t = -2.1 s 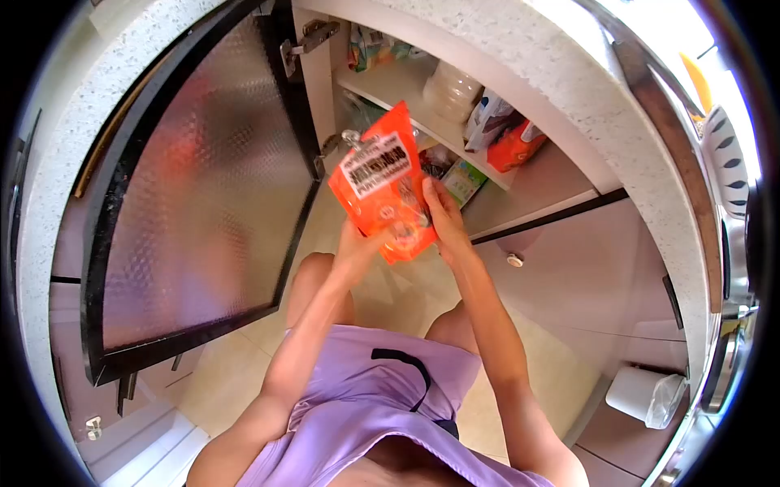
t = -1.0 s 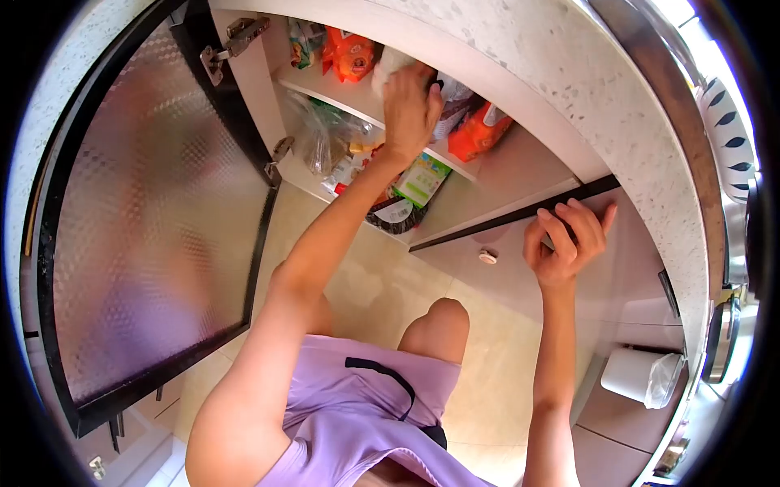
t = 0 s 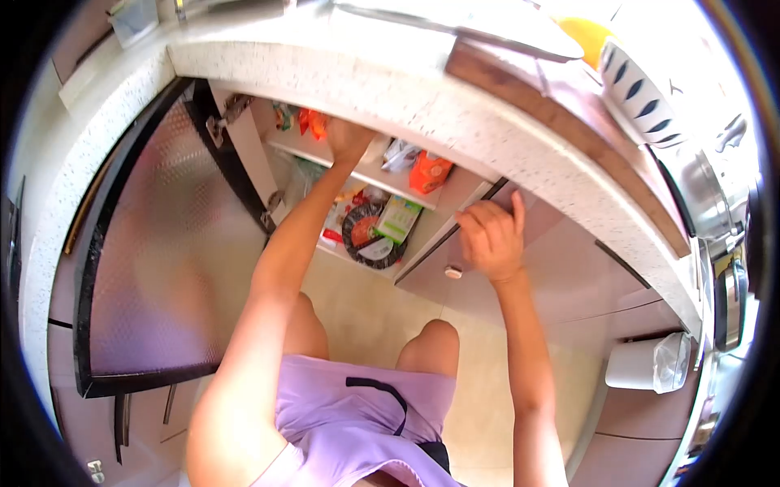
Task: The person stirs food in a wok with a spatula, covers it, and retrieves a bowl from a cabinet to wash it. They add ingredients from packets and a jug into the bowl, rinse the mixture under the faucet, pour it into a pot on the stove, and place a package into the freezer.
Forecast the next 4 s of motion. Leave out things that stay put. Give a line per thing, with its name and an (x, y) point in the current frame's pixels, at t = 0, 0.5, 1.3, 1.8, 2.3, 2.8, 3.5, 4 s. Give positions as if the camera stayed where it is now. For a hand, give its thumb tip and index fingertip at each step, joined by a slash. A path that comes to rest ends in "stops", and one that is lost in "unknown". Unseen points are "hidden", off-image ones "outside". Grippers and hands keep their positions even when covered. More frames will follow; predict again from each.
clear plastic rice jug with green handle: (369, 149) (314, 192) hidden hidden hidden hidden hidden hidden
left hand: (381, 121)/(363, 108) (316, 201)/(299, 191) unknown

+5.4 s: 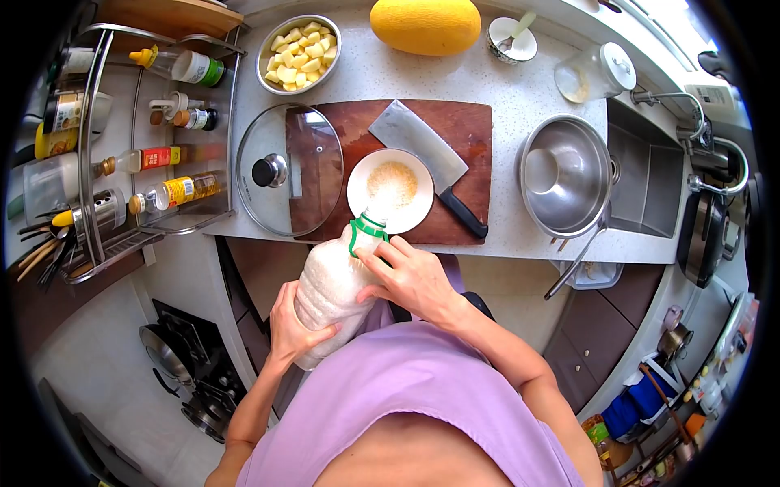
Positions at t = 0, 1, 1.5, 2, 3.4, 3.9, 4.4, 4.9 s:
clear plastic rice jug with green handle: (338, 290) (347, 279) (294, 401) (263, 414) hidden hidden hidden hidden
green jug cap: hidden (399, 271) (300, 464) (255, 432) hidden hidden hidden hidden
black-framed cabinet door: (260, 280) (260, 280) (260, 280) (260, 280) (260, 280) (260, 280) (243, 276) (279, 248)
left hand: (336, 326)/(308, 286) (343, 319)/(306, 284) (328, 384)/(279, 356) (292, 411)/(256, 397) (304, 159)/(279, 156) (295, 171)/(280, 167) (239, 291)/(240, 291) (270, 244)/(288, 220)
right hand: (369, 292)/(360, 251) (403, 285)/(374, 258) (327, 467)/(270, 457) (252, 433)/(253, 425) (416, 295)/(421, 269) (423, 303)/(422, 276) (372, 280)/(377, 272) (402, 208)/(401, 197)

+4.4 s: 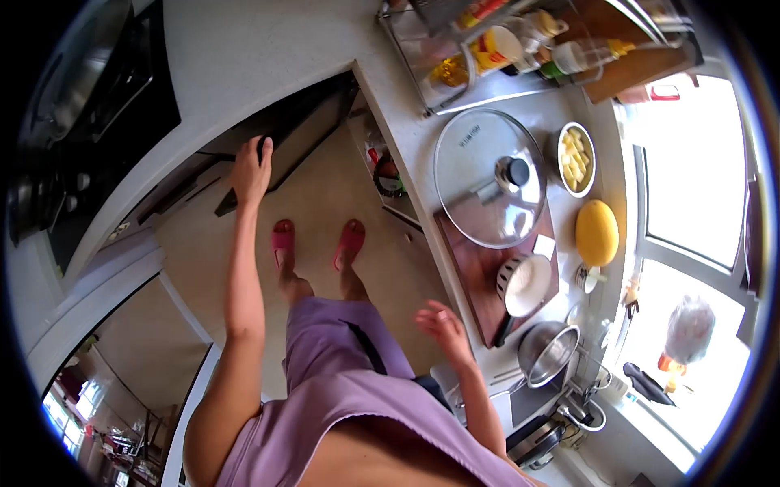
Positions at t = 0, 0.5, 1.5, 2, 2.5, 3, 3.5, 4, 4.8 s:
white bowl with dark leaf pattern: (524, 284) (526, 282) (505, 454) (540, 423) (548, 402) stops
black-framed cabinet door: (292, 136) (376, 176) (515, 464) hidden hidden hidden hidden hidden hidden
left hand: (270, 141)/(260, 137) (389, 173)/(398, 171) (506, 451)/(506, 437) (544, 421)/(540, 412) (553, 399)/(550, 388) (554, 401)/(550, 388) (555, 399)/(551, 387) (539, 399)/(552, 390) (544, 402)/(552, 395)
right hand: (443, 312)/(430, 303) (522, 299)/(508, 286) (502, 468)/(498, 453) (541, 446)/(538, 435) (576, 394)/(570, 391) (573, 397)/(569, 393) (552, 405)/(546, 393) stops

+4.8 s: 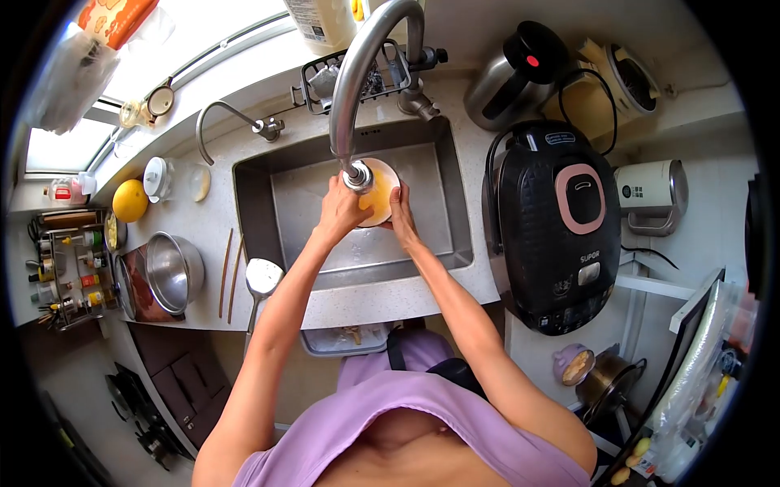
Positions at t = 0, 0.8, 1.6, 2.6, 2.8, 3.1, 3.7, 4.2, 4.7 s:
white bowl with dark leaf pattern: (372, 192) (376, 201) (378, 195) (368, 234) (361, 241) (353, 248) (345, 255) (339, 253) (327, 252)
left hand: (372, 204)/(366, 181) (377, 211)/(380, 186) (351, 190)/(358, 185) (330, 237)/(342, 222) (324, 246)/(338, 229) (318, 253)/(332, 234) (306, 261)/(323, 241) (303, 260)/(317, 238) (288, 261)/(309, 241)
right hand: (398, 187)/(394, 178) (404, 196)/(401, 186) (409, 187)/(403, 181) (370, 246)/(354, 230) (367, 255)/(350, 233) (355, 265)/(341, 255) (349, 263)/(331, 252) (352, 267)/(323, 244) (398, 238)/(402, 222)

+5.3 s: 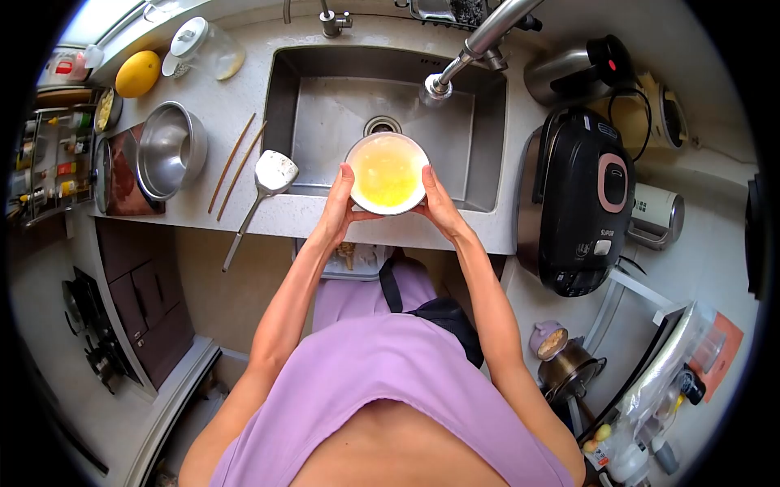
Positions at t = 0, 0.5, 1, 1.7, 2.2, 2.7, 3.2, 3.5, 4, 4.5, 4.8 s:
white bowl with dark leaf pattern: (386, 173) (390, 182) (392, 186) (391, 188) (393, 190) (392, 190) (394, 191) (393, 192) (404, 177) (416, 123) (418, 116)
left hand: (344, 161)/(368, 163) (354, 164)/(364, 168) (359, 166)/(366, 173) (361, 169)/(374, 183) (362, 169)/(372, 185) (361, 165)/(370, 185) (363, 164)/(368, 188) (363, 165)/(369, 188) (384, 183)/(378, 164) (395, 127)/(393, 117) (397, 120)/(393, 110)
right hand: (430, 164)/(410, 163) (431, 176)/(408, 179) (433, 177)/(406, 185) (437, 177)/(405, 186) (432, 183)/(406, 194) (428, 186)/(403, 196) (428, 185)/(405, 195) (428, 187)/(405, 195) (437, 190)/(439, 166) (512, 36)/(496, 52) (509, 49)/(493, 61)

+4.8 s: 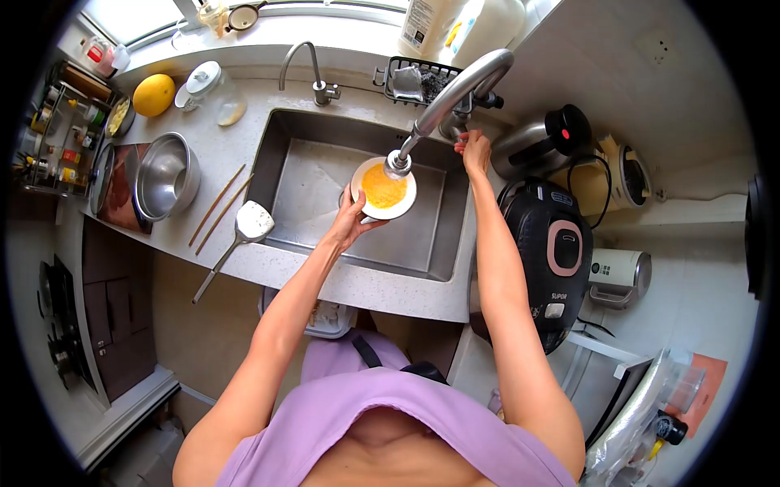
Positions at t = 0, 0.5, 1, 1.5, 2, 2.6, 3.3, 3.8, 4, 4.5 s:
white bowl with dark leaf pattern: (383, 187) (380, 199) (404, 187) (371, 177) (344, 206) (307, 247) (96, 379) (55, 377) (53, 377) (54, 371)
left hand: (363, 189)/(363, 180) (361, 200)/(359, 189) (385, 188)/(381, 176) (351, 178)/(350, 169) unknown
right hand: (473, 127)/(459, 138) (477, 127)/(460, 137) (476, 128)/(459, 138) (477, 128)/(459, 136) (472, 119)/(465, 127) (403, 233)/(417, 207) (170, 292)/(161, 281) (94, 280)/(94, 279) (85, 289)/(86, 289) (94, 316)/(95, 315)

